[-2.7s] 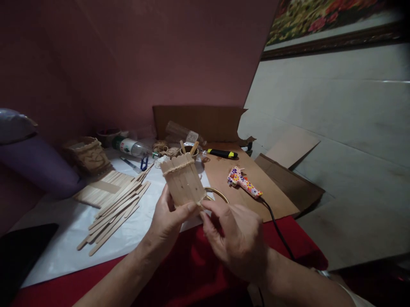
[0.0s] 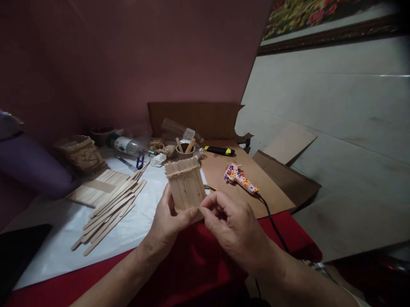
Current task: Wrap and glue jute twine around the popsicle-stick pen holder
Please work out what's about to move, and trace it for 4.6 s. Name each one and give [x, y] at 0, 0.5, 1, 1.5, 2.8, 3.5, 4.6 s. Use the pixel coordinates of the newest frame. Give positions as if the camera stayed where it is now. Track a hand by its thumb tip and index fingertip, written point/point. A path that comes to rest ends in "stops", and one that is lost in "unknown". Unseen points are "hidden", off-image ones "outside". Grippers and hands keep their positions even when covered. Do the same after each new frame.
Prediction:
plain popsicle-stick pen holder with twine bands: [186, 185] [189, 187] [188, 188] [189, 187] [187, 187] [189, 189] [193, 191]
left hand: [199, 207]/[187, 186] [198, 207]/[194, 186] [200, 203]/[197, 186] [197, 203]/[197, 186] [199, 205]/[192, 186] [202, 203]/[198, 187] [195, 198]/[199, 187]
right hand: [204, 209]/[203, 214] [199, 207]/[210, 203] [201, 203]/[206, 199] [198, 207]/[205, 200] [200, 204]/[204, 199] [202, 203]/[205, 198] [202, 201]/[208, 197]

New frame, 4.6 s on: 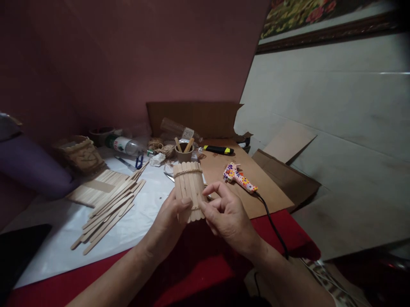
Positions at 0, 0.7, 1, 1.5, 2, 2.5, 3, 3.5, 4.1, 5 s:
left hand: [193, 197]/[197, 187] [186, 195]/[197, 182] [189, 196]/[193, 182] [192, 199]/[188, 182] [191, 196]/[193, 181] [189, 194]/[195, 183] [194, 198]/[193, 183] [190, 195]/[194, 181] [187, 195]/[194, 184] [182, 196]/[194, 183]
right hand: [199, 200]/[206, 197] [238, 184]/[245, 191] [209, 201]/[213, 204] [208, 201]/[207, 198] [235, 177]/[237, 176] [208, 198]/[204, 192] [207, 203]/[199, 198] [235, 179]/[237, 176] [205, 198]/[200, 199] outside/[165, 306]

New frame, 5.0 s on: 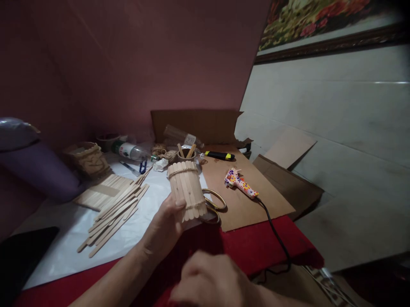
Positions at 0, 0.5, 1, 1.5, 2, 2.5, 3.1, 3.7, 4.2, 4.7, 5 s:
plain popsicle-stick pen holder with twine bands: [187, 191] [190, 193] [191, 194] [189, 192] [186, 189] [185, 188] [187, 189] [190, 191] [187, 190] [184, 187] [176, 179]
left hand: [186, 199]/[197, 187] [195, 210]/[200, 192] [202, 210]/[201, 193] [189, 203]/[201, 192] [182, 200]/[196, 195] [183, 189]/[194, 190] [185, 194]/[194, 186] [188, 195]/[200, 186] [181, 189]/[198, 190] [183, 190]/[192, 185] [179, 185]/[180, 171]
right hand: outside/[169, 306] [202, 209]/[209, 201] [199, 211]/[206, 202] [224, 200]/[229, 200] [322, 247]/[321, 258] [238, 215]/[232, 219] [208, 207]/[203, 204] [212, 193]/[213, 203] [232, 203]/[231, 227] [210, 249]/[222, 275] [216, 215]/[225, 229]

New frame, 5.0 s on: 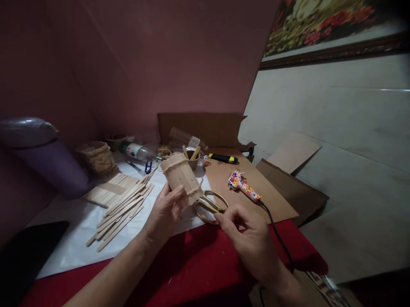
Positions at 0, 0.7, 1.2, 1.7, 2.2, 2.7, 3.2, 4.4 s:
plain popsicle-stick pen holder with twine bands: [182, 179] [193, 189] [201, 184] [206, 182] [201, 182] stops
left hand: [186, 184]/[186, 172] [195, 195]/[189, 178] [202, 199]/[194, 182] [196, 196]/[194, 183] [204, 203]/[194, 181] [203, 203]/[198, 179] [199, 198]/[200, 181] [202, 202]/[196, 178]
right hand: [220, 214]/[229, 228] [190, 186]/[191, 172] [205, 175]/[199, 171] [219, 171]/[200, 167] [215, 173]/[197, 170] [207, 178]/[200, 163] [205, 175]/[199, 164] [200, 176]/[198, 173]

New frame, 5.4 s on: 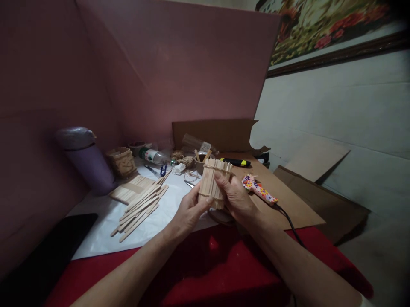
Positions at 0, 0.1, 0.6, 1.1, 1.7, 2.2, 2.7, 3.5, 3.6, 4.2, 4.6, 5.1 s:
plain popsicle-stick pen holder with twine bands: [215, 182] [215, 183] [214, 180] [212, 176] [214, 178] [216, 179] [216, 184] [221, 184] [224, 184] [222, 186] [217, 199] [226, 186]
left hand: [213, 197]/[214, 180] [213, 196]/[214, 178] [213, 194]/[209, 176] [215, 199]/[199, 176] [213, 198]/[203, 180] [209, 194]/[204, 182] [218, 205]/[213, 178] [211, 198]/[208, 177] [208, 194]/[209, 180] [208, 191]/[208, 181] [203, 185]/[201, 187] [208, 194]/[201, 226]
right hand: [215, 172]/[211, 170] [215, 172]/[210, 170] [212, 176]/[208, 173] [220, 171]/[212, 169] [219, 176]/[213, 165] [223, 177]/[211, 168] [227, 172]/[218, 167] [232, 175]/[218, 164] [235, 175]/[218, 164] [230, 176]/[216, 170] [225, 187]/[208, 179] [234, 174]/[218, 165]

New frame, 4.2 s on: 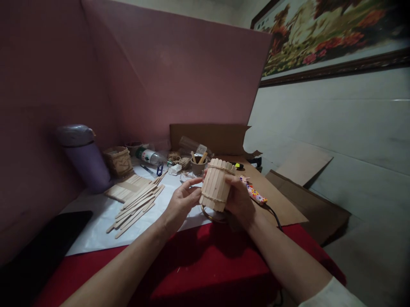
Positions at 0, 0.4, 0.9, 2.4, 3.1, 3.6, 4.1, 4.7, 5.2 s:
plain popsicle-stick pen holder with twine bands: [217, 185] [212, 197] [220, 185] [215, 185] stops
popsicle-stick pen holder with bow decoration: [119, 162] [119, 162] [119, 162] [184, 163] [188, 173] [192, 178] stops
left hand: [204, 189]/[204, 180] [199, 184]/[197, 185] [204, 190]/[197, 219] [172, 134]/[169, 153] [185, 143]/[177, 161] [193, 145]/[182, 165] stops
right hand: [224, 176]/[212, 170] [220, 186]/[204, 178] [228, 174]/[214, 165] [223, 176]/[213, 170] [225, 167]/[211, 167] [225, 168]/[216, 168] [226, 165]/[214, 166] [225, 167]/[215, 169] [223, 168]/[214, 169]

